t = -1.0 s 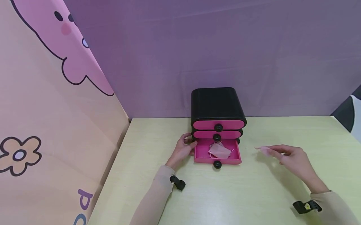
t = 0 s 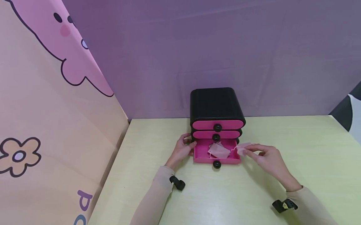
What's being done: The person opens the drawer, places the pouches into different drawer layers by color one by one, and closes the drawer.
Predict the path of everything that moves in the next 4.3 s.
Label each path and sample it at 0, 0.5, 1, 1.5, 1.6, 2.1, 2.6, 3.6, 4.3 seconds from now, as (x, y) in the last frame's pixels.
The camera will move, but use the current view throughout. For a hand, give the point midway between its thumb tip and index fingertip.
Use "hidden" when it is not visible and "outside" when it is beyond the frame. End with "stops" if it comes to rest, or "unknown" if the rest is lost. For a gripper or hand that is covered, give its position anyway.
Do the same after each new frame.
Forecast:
small pink drawstring pouch: (243, 149) (232, 148) (227, 147) (223, 147) (221, 149) stops
right hand: (248, 149) (239, 148) (235, 148) (232, 147) (232, 147) (233, 150) (223, 163) (223, 163) unknown

